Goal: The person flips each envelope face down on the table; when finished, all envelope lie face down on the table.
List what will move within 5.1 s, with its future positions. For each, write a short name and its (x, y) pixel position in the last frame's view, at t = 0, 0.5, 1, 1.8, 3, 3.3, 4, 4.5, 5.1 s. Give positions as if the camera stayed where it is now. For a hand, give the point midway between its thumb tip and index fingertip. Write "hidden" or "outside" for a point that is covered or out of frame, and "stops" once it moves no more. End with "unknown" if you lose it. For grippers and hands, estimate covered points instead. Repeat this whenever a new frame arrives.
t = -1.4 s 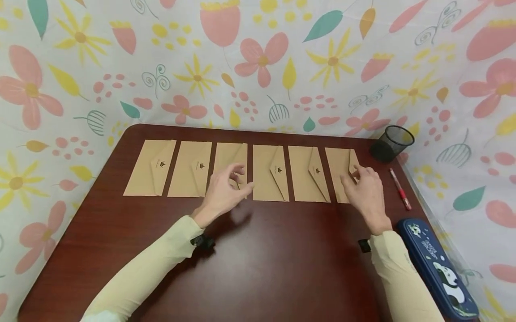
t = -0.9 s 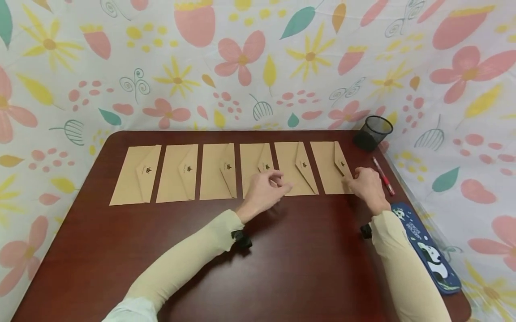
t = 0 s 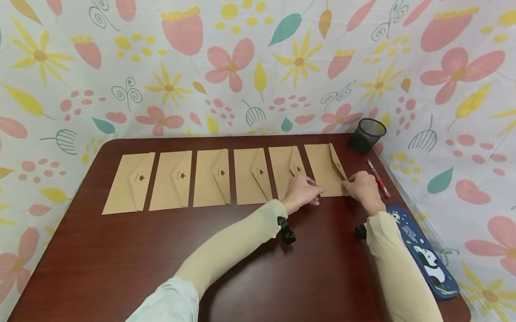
brown paper envelope: (326, 170) (331, 169) (333, 167) (332, 164) (339, 160) (335, 158) (326, 155) (331, 159) (332, 162)
left hand: (330, 188) (332, 188) (338, 184) (336, 180) (342, 184) (353, 170) (347, 173) (341, 175) (335, 183)
right hand: (353, 186) (365, 182) (366, 180) (365, 173) (364, 173) (360, 171) (343, 179) (353, 178) (358, 177)

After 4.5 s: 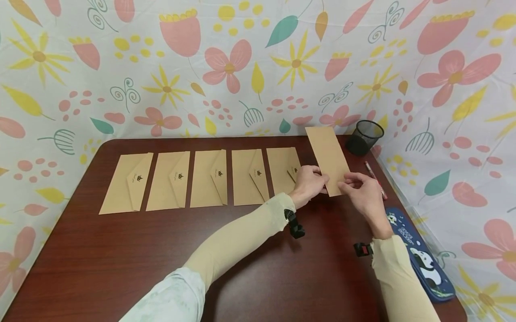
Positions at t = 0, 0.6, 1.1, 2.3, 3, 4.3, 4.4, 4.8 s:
brown paper envelope: (328, 160) (329, 163) (331, 169) stops
left hand: (338, 177) (332, 184) (329, 190) (331, 184) (314, 182) (285, 184) stops
right hand: (350, 179) (355, 179) (354, 183) (354, 180) (316, 191) (317, 195) (319, 195) (325, 192)

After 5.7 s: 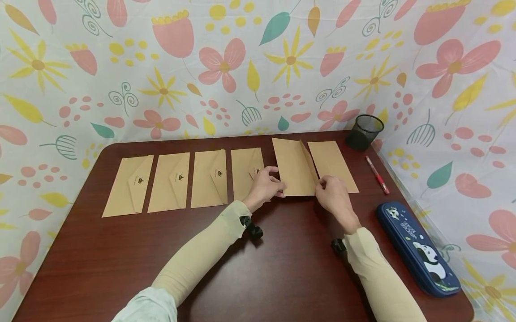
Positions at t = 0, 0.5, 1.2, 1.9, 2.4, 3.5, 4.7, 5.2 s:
left hand: (292, 177) (292, 176) (296, 180) (309, 169) (311, 166) (300, 170) (295, 186) (291, 191)
right hand: (326, 186) (322, 181) (324, 178) (321, 174) (311, 177) (316, 176) (319, 180) (315, 181)

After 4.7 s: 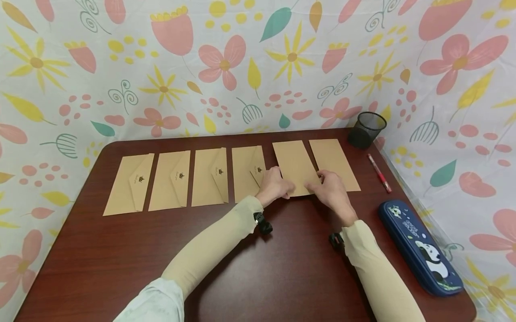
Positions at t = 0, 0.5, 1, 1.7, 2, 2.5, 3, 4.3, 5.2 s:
left hand: (296, 184) (292, 189) (294, 189) (293, 188) (296, 173) (278, 179) (260, 181) (246, 179) (249, 176)
right hand: (320, 178) (317, 180) (317, 186) (317, 189) (313, 180) (290, 183) (275, 192) (282, 190) (282, 186)

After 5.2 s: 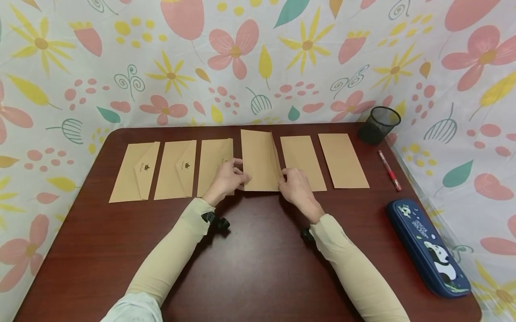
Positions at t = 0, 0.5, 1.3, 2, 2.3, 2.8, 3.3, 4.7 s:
brown paper envelope: (260, 161) (260, 161) (263, 157) (260, 153) (257, 150) (258, 151) (258, 154) (260, 165)
left hand: (256, 169) (256, 169) (259, 172) (275, 161) (271, 162) (263, 164) (256, 165) (254, 179)
right hand: (289, 180) (285, 177) (284, 173) (274, 173) (267, 176) (270, 171) (279, 171) (280, 184)

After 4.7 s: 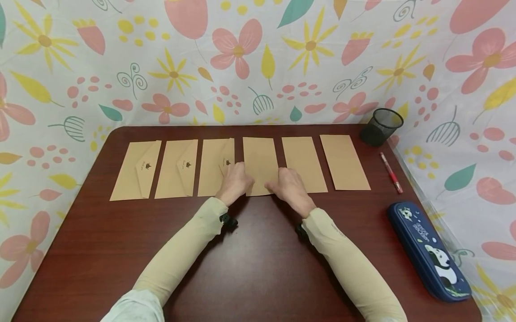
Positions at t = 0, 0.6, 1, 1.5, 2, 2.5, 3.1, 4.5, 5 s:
left hand: (255, 179) (255, 180) (255, 179) (256, 169) (239, 165) (219, 169) (211, 169) stops
right hand: (281, 185) (280, 186) (280, 187) (276, 175) (252, 178) (236, 182) (239, 188) (248, 173) (247, 174)

